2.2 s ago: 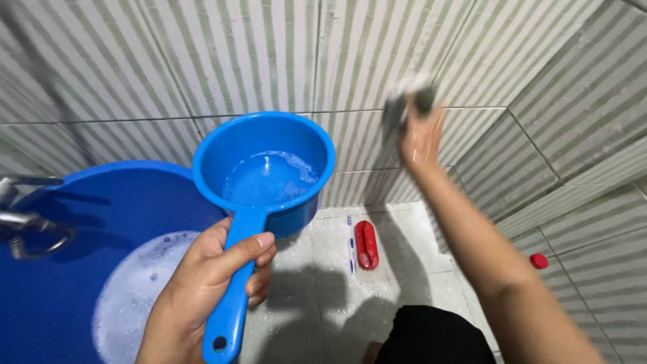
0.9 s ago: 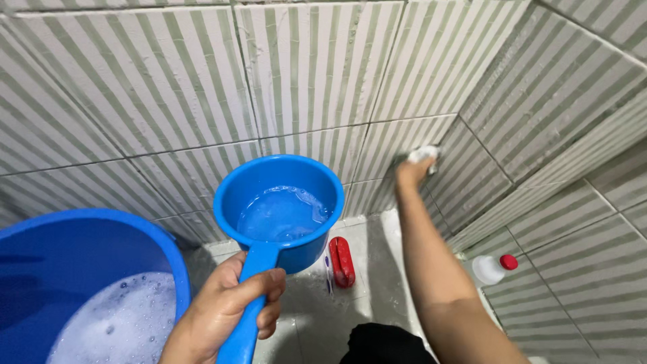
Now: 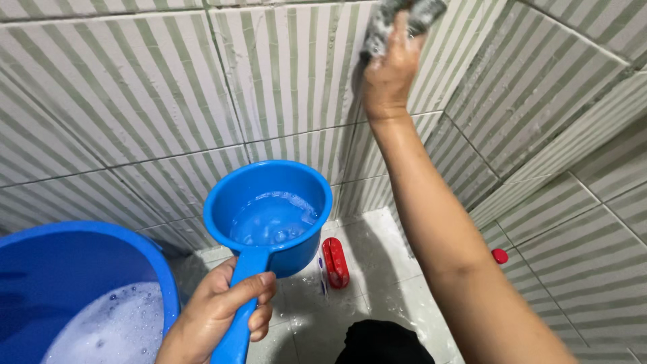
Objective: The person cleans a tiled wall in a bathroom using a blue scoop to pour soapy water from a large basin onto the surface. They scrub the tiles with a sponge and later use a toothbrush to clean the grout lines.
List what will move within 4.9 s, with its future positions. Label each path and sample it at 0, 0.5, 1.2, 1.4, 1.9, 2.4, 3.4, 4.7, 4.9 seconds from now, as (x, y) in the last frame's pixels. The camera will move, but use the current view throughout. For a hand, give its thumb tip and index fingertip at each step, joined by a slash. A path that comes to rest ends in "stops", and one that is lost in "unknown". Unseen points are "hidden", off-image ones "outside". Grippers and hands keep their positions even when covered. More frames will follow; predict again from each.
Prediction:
blue plastic water scoop: (266, 225) (268, 231) (249, 231) (237, 233) (175, 241) (121, 264) (48, 299) (148, 270) (199, 260)
dark green scouring sponge: (404, 20) (359, 42) (377, 28) (474, 24) (316, 29) (256, 176) hidden (280, 334) (280, 334)
left hand: (268, 278)/(261, 285) (269, 284)/(264, 287) (252, 289)/(248, 289) (241, 294)/(238, 295) (182, 322)/(185, 314) (136, 342)/(133, 344) outside/(72, 361) (163, 342)/(165, 327) (212, 336)/(215, 303)
right hand: (384, 71)/(399, 29) (356, 82)/(359, 50) (380, 58)/(373, 49) (470, 31)/(447, 36) (323, 67)/(318, 50) (285, 180)/(276, 174) (267, 46)/(251, 17) (328, 271)/(324, 267) (338, 271)/(338, 268)

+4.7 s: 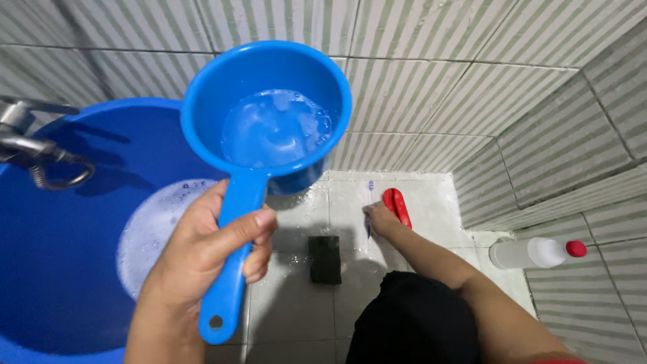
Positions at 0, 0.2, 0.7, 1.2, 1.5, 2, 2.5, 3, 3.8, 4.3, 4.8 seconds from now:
blue plastic water scoop: (262, 144) (305, 151) (332, 193) (305, 191) (297, 192) (300, 192) (312, 185) (315, 186) (358, 150) (354, 170) (347, 201)
white and purple toothbrush: (369, 210) (374, 212) (379, 228) (385, 134) (375, 33) (427, 78) (470, 86) (383, 74) (491, 70) (407, 102) (379, 121)
left hand: (268, 217)/(266, 205) (310, 226)/(308, 200) (355, 241)/(335, 232) (319, 231)/(308, 228) (307, 235)/(300, 228) (307, 240)/(299, 231) (314, 235)/(311, 225) (313, 227)/(314, 224) (337, 157)/(340, 186) (338, 205)/(337, 212) (339, 221)/(358, 226)
right hand: (369, 216)/(364, 212) (378, 219)/(379, 216) (369, 204)/(363, 207) (393, 136)/(392, 150) (387, 38)/(394, 49) (434, 83)/(433, 96) (475, 93)/(469, 108) (399, 84)/(399, 86) (499, 81)/(492, 97) (395, 125)/(396, 128) (378, 140)/(382, 141)

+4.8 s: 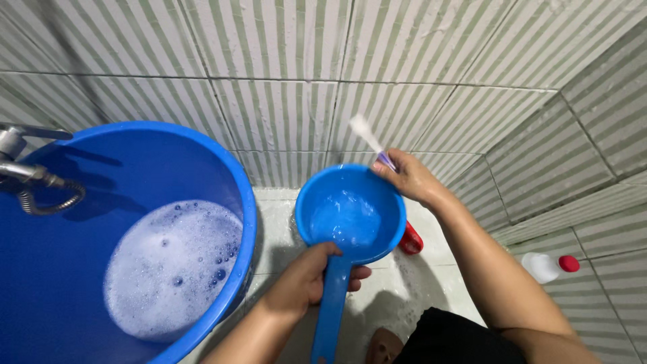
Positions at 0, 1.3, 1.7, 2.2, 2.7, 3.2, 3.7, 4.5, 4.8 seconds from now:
blue plastic water scoop: (348, 227) (335, 219) (334, 216) (331, 217) (328, 213) (323, 223) (323, 232) stops
white and purple toothbrush: (378, 149) (444, 108) (408, 107) (402, 101) (372, 84) (383, 87) (352, 93) (346, 124) (346, 122)
left hand: (340, 248)/(359, 252) (332, 240)/(344, 243) (330, 237)/(339, 239) (327, 238)/(336, 240) (326, 234)/(336, 238) (322, 245)/(332, 248) (320, 253)/(332, 255) (319, 256)/(327, 257) (318, 256)/(326, 257)
right hand: (378, 167)/(382, 168) (443, 111)/(447, 119) (421, 114)/(426, 120) (417, 106)/(422, 113) (389, 95)/(397, 103) (396, 99)/(400, 100) (367, 106)/(371, 114) (356, 136)/(353, 140) (352, 136)/(347, 150)

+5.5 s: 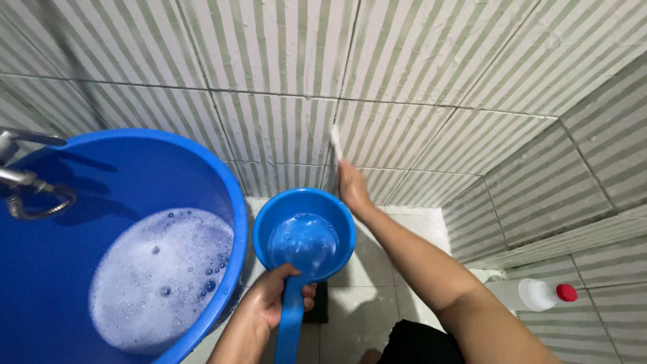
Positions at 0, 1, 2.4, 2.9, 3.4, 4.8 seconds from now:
blue plastic water scoop: (303, 248) (305, 245) (324, 243) (332, 238) (328, 243) (417, 180)
white and purple toothbrush: (338, 151) (348, 129) (451, 139) (458, 115) (438, 141) (472, 148)
left hand: (300, 271)/(310, 272) (302, 269)/(315, 273) (321, 268)/(330, 275) (326, 263)/(336, 274) (322, 269)/(330, 274) (413, 188)/(424, 196)
right hand: (342, 162)/(338, 175) (351, 141)/(347, 167) (445, 146)/(427, 169) (455, 127)/(436, 148) (438, 150)/(422, 165) (466, 164)/(448, 170)

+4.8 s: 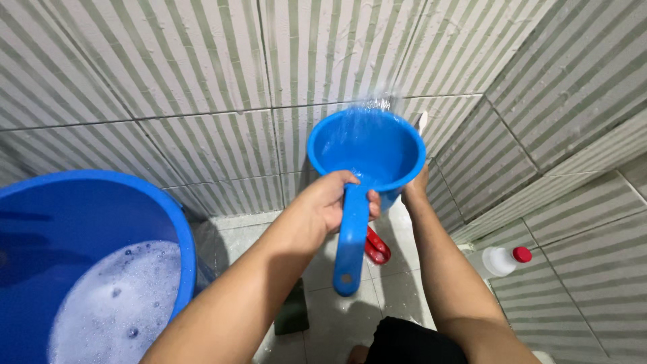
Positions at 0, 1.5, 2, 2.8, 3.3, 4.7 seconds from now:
blue plastic water scoop: (364, 172) (294, 249) (292, 247) (290, 252) (290, 254) (298, 256)
white and purple toothbrush: (421, 129) (384, 124) (386, 142) (345, 126) (369, 122) (388, 109)
left hand: (361, 181)/(374, 186) (292, 274)/(305, 284) (290, 272)/(303, 283) (287, 277)/(299, 285) (286, 279)/(299, 284) (294, 281)/(307, 286)
right hand: (417, 146)/(403, 155) (385, 131)/(372, 155) (388, 145)/(378, 168) (356, 134)/(354, 143) (375, 133)/(374, 157) (387, 122)/(374, 148)

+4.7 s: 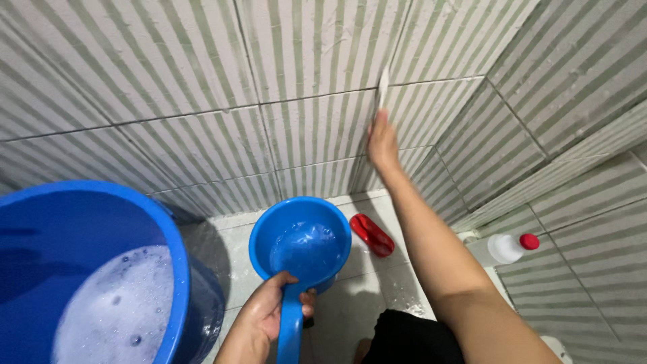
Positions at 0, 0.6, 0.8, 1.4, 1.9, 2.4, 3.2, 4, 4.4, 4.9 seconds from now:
blue plastic water scoop: (299, 254) (299, 255) (299, 256) (304, 251) (307, 250) (307, 251) (319, 244) (324, 245) (322, 249) (319, 250)
white and purple toothbrush: (383, 96) (373, 133) (386, 96) (385, 107) (401, 103) (386, 107) (533, 5) (510, 30) (488, 62) (420, 157)
left hand: (297, 280)/(310, 283) (297, 280)/(310, 285) (297, 281)/(311, 287) (302, 277)/(313, 283) (304, 274)/(316, 282) (304, 277)/(316, 285) (315, 271)/(327, 277) (320, 274)/(330, 281) (318, 277)/(330, 285) (314, 277)/(327, 289)
right hand: (383, 110)/(371, 137) (376, 136)/(366, 164) (389, 111)/(376, 142) (391, 118)/(384, 146) (405, 117)/(396, 146) (394, 116)/(383, 143) (519, 33)/(487, 63) (497, 65)/(489, 58) (480, 88)/(456, 113) (418, 166)/(403, 182)

